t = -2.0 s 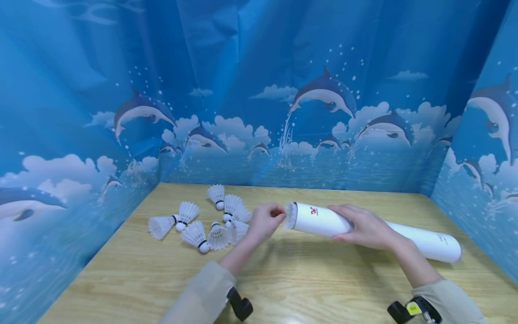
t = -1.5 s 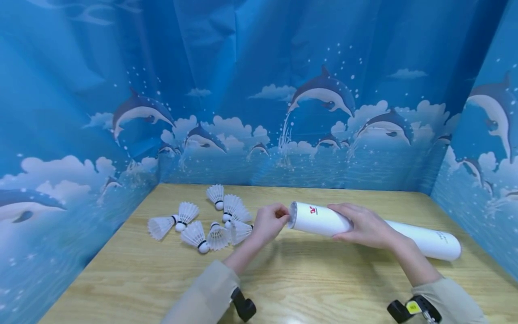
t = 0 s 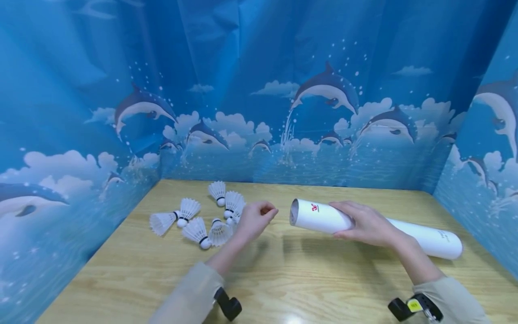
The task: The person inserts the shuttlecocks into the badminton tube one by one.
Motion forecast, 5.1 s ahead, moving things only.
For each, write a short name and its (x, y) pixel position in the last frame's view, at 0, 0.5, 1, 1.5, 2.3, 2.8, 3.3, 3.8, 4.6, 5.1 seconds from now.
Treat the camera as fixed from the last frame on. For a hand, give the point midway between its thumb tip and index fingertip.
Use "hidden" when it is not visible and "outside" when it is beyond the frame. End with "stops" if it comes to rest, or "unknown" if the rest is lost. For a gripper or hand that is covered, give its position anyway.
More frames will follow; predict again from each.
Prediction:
white shuttlecock: (243, 228) (243, 228) (243, 228) (243, 228) (246, 229) (250, 223) (263, 211) (278, 212) (289, 214) (289, 215)
left hand: (277, 212) (254, 213) (238, 217) (238, 221) (240, 225) (240, 217) (252, 207) (269, 207) (285, 209) (287, 210)

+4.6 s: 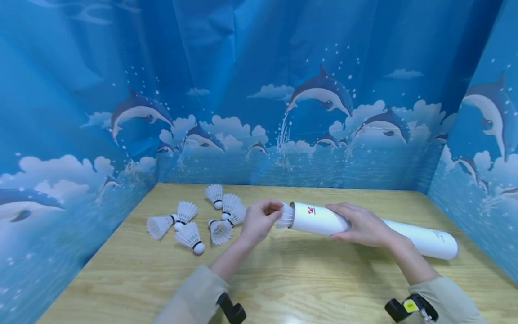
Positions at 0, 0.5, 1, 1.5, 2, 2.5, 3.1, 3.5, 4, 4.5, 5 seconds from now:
left hand: (282, 211) (284, 211) (288, 214) (293, 218) (295, 218) (295, 219) (283, 217) (262, 216) (229, 218) (216, 218) (220, 222)

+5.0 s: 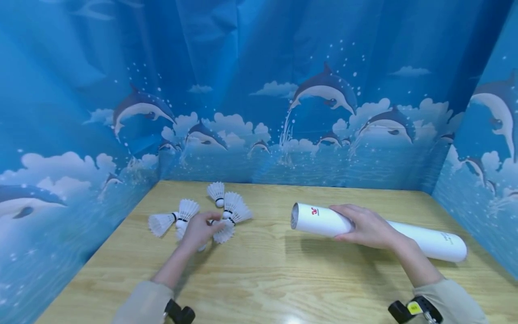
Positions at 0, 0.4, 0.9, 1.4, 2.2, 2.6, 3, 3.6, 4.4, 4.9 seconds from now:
white shuttlecock: (223, 230) (222, 229) (221, 228) (224, 224) (247, 219) (259, 218) (271, 217) (283, 216) stops
white shuttlecock: (240, 213) (240, 213) (240, 215) (248, 226) (246, 226) stops
left hand: (221, 221) (219, 219) (216, 217) (216, 215) (238, 213) (250, 210) (260, 208) (273, 211) (279, 211) (282, 214)

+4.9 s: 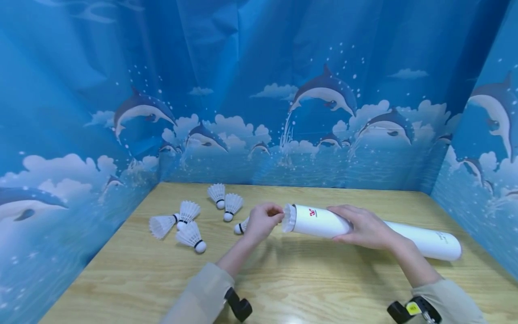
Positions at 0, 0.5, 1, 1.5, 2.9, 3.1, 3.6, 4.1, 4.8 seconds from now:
left hand: (283, 215) (289, 217) (290, 217) (292, 217) (265, 216) (253, 217) (225, 221) (198, 222) (179, 228)

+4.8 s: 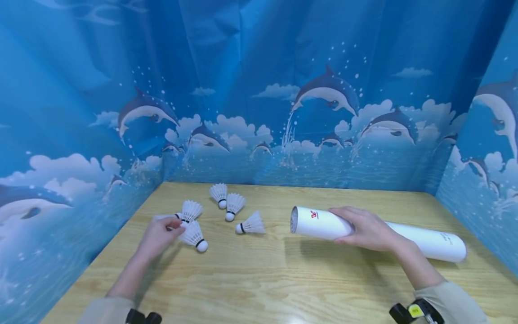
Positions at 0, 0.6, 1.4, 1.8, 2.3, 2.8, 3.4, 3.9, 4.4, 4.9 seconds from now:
white shuttlecock: (194, 237) (197, 236) (209, 230) (216, 227) (227, 224) (242, 222) (264, 217) (278, 217) (287, 216) (289, 216)
left hand: (181, 227) (185, 230) (196, 229) (203, 225) (214, 223) (229, 220) (250, 217) (265, 215) (276, 217) (282, 213)

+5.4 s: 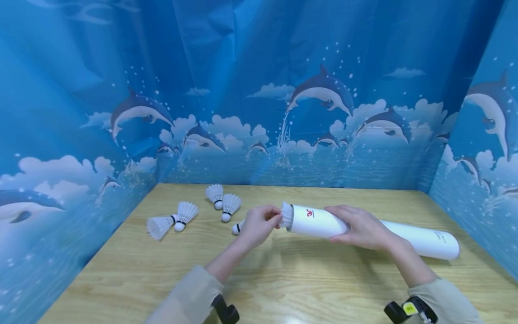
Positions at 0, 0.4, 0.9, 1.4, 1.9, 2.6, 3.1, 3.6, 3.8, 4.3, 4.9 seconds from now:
left hand: (282, 216) (288, 220) (292, 221) (294, 223) (295, 224) (278, 218) (250, 212) (205, 213) (185, 215) (153, 218) (153, 222)

